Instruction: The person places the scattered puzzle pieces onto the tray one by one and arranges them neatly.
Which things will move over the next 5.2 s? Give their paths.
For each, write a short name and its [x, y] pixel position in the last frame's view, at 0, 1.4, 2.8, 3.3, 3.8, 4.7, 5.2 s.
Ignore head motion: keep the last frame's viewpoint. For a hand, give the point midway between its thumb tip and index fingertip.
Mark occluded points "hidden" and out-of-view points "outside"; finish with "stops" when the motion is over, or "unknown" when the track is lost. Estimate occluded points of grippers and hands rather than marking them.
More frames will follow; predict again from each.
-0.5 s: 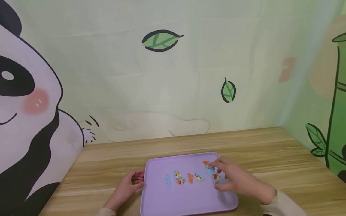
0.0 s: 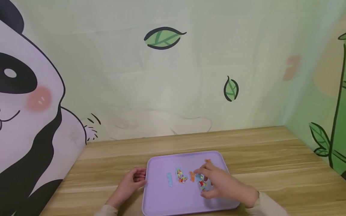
blue puzzle piece with red and multicolored pattern: [202, 183] [186, 196] stops
right hand: [194, 177] [179, 189] [186, 177] [199, 169] [212, 165] [226, 170] [226, 176]

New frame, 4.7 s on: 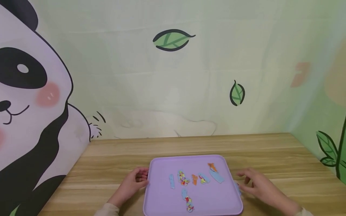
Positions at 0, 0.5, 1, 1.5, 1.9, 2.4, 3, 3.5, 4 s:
small light blue puzzle piece: [239, 188] [239, 188] [238, 188] [238, 188] [238, 187] [239, 185] [234, 184] [225, 185] [212, 190]
right hand: [230, 174] [229, 181] [229, 182] [230, 183] [231, 182] [231, 181] [227, 179] [218, 180] [207, 185]

